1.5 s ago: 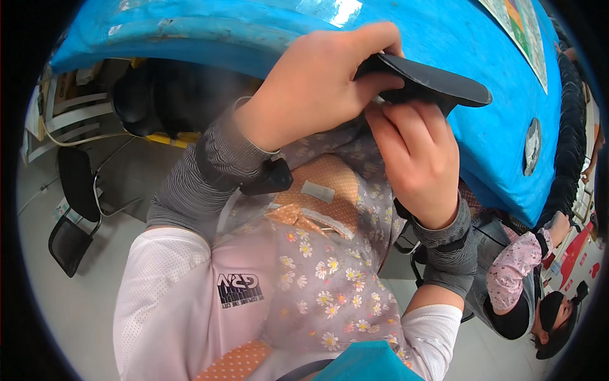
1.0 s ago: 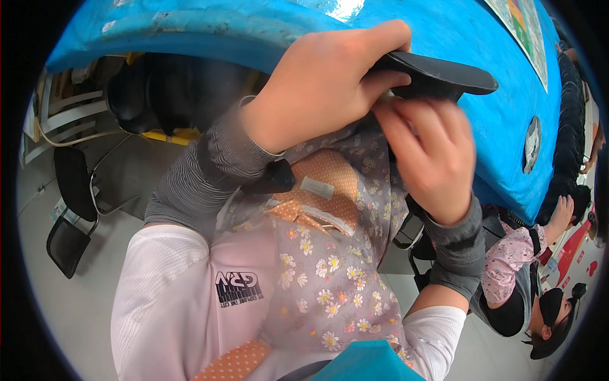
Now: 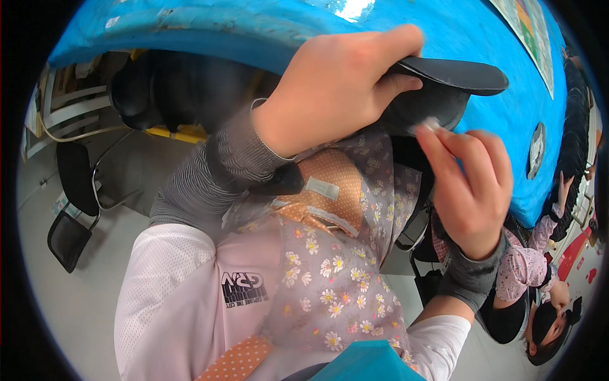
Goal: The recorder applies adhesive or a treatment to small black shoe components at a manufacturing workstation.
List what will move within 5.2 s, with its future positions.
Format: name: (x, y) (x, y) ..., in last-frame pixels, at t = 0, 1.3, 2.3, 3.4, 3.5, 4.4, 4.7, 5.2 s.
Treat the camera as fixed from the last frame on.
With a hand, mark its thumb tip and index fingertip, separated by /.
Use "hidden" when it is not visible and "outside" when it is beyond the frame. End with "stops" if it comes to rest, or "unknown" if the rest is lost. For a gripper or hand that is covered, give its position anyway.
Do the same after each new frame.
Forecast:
black curved shoe component: (438, 90) (443, 94) (423, 79) (422, 81) (422, 80) (425, 70) (420, 69) (413, 71)
small white wad: (431, 124) (420, 120) (405, 97) (453, 90) (460, 90) (460, 73) (422, 58) (423, 52)
left hand: (414, 81)/(409, 52) (410, 84)/(407, 58) (397, 74)/(411, 37) (401, 66)/(396, 24) (403, 67)/(398, 24) (404, 60)/(398, 27) (412, 35)/(400, 9) (403, 66)/(386, 20)
right hand: (433, 163)/(426, 126) (435, 152)/(424, 123) (426, 130)/(416, 103) (457, 109)/(449, 90) (463, 109)/(456, 90) (469, 87)/(461, 72) (454, 75)/(440, 57) (453, 73)/(436, 55)

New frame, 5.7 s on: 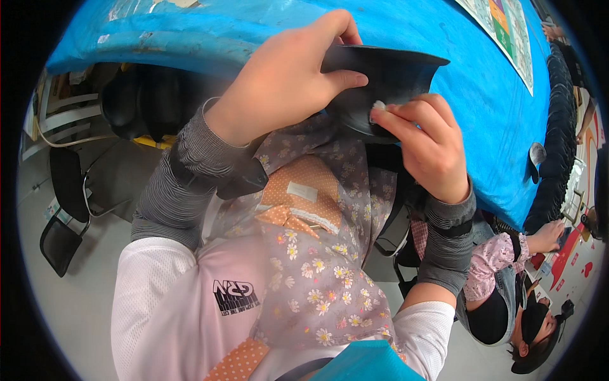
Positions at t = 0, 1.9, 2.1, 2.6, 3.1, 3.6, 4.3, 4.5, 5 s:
black curved shoe component: (383, 86) (388, 92) (389, 89) (397, 85) (400, 80) (398, 83) (394, 94) (399, 88) (401, 81)
small white wad: (379, 107) (375, 114) (363, 119) (368, 107) (370, 100) (370, 102) (404, 129) (381, 107) (363, 106)
left hand: (365, 75)/(349, 45) (361, 88)/(350, 59) (362, 91)/(352, 61) (370, 86)/(360, 58) (372, 86)/(363, 57) (371, 84)/(358, 61) (373, 86)/(360, 59) stops
right hand: (403, 132)/(385, 110) (397, 136)/(389, 114) (372, 153)/(367, 129) (377, 140)/(373, 112) (376, 134)/(373, 107) (381, 135)/(374, 112) (410, 155)/(405, 128) (393, 144)/(385, 120) (378, 145)/(375, 124)

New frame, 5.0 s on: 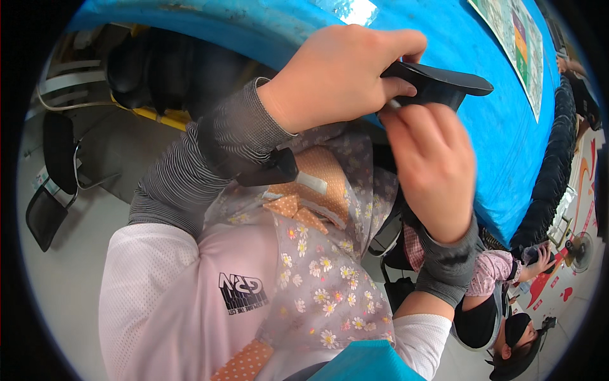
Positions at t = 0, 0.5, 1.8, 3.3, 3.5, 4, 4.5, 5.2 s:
black curved shoe component: (433, 88) (423, 101) (415, 96) (410, 101) (409, 103) (414, 103) (425, 91) (435, 96)
small white wad: (392, 105) (405, 120) (444, 112) (436, 124) (438, 127) (428, 148) (438, 114) (445, 119)
left hand: (407, 86)/(399, 55) (405, 79)/(403, 62) (402, 64)/(375, 53) (387, 70)/(393, 46) (386, 71)/(389, 50) (393, 72)/(391, 52) (420, 89)/(423, 51) (426, 86)/(434, 55)
right hand: (401, 145)/(402, 125) (419, 146)/(410, 117) (450, 119)/(447, 113) (441, 138)/(439, 129) (440, 145)/(440, 132) (432, 162)/(438, 151) (439, 128)/(444, 117) (437, 134)/(447, 120)

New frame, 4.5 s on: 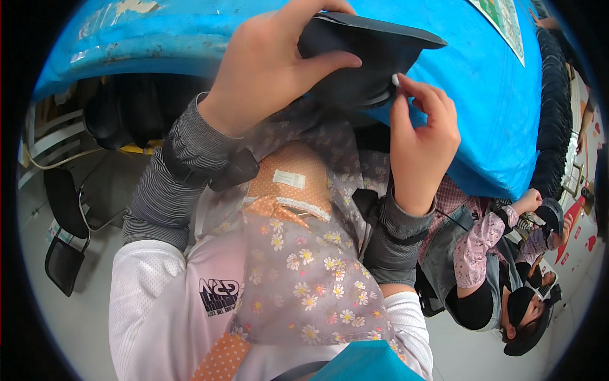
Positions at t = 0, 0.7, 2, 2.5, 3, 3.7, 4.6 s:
black curved shoe component: (362, 57) (376, 59) (373, 58) (377, 50) (369, 45) (373, 37) (372, 52)
small white wad: (396, 80) (406, 83) (385, 98) (341, 116) (441, 66) (436, 47) hidden
left hand: (356, 57)/(345, 16) (364, 52)/(357, 15) (365, 48)/(349, 14) (366, 42)/(349, 9) (361, 40)/(340, 2) (366, 29)/outside (338, 5)/(339, 8)
right hand: (402, 95)/(404, 81) (402, 102)/(407, 83) (396, 116)/(397, 95) (363, 128)/(363, 111) (442, 81)/(436, 65) (437, 50)/(432, 44) (455, 55)/(459, 37)

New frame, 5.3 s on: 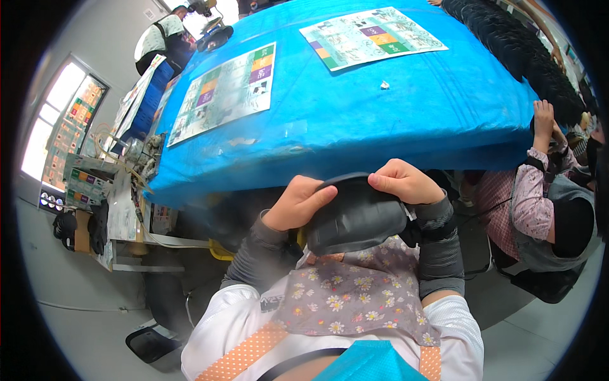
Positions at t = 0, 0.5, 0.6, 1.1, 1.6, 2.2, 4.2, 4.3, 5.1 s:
black curved shoe component: (354, 214) (342, 231) (344, 228) (371, 203) (321, 158) (308, 155) hidden hidden hidden
left hand: (335, 193)/(333, 201) (339, 194)/(337, 203) (332, 189)/(332, 206) (343, 198)/(342, 202) (279, 180)/(319, 180) (313, 184)/(327, 194) (261, 209)/(246, 202) (261, 209)/(246, 201) (296, 76)/(298, 74)
right hand: (364, 180)/(377, 199) (345, 202)/(366, 205) (347, 198)/(366, 199) (391, 182)/(397, 185) (346, 161)/(353, 166) (318, 165)/(320, 194) (403, 157)/(397, 159) (401, 157)/(396, 157) (289, 194)/(286, 172)

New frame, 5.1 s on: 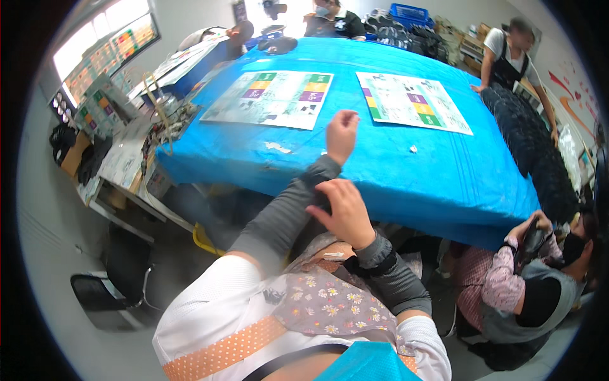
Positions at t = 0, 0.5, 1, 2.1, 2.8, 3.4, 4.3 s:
black strap with small device: hidden (345, 177) (377, 178) (376, 132) (372, 136) stops
black strap with small device: hidden hidden hidden hidden (416, 225) (439, 194) (494, 84)
left hand: (354, 114)/(355, 113) (374, 135)/(374, 135) (383, 146)/(384, 144) (382, 151)/(376, 132) (403, 236)/(422, 229) (389, 198)/(394, 189) (482, 57)/(486, 66)
right hand: (316, 205)/(323, 187) (358, 186)/(358, 165) (388, 166)/(387, 164) (406, 158)/(411, 146) (422, 161)/(424, 156) (385, 174)/(384, 165) (480, 263)/(476, 233)

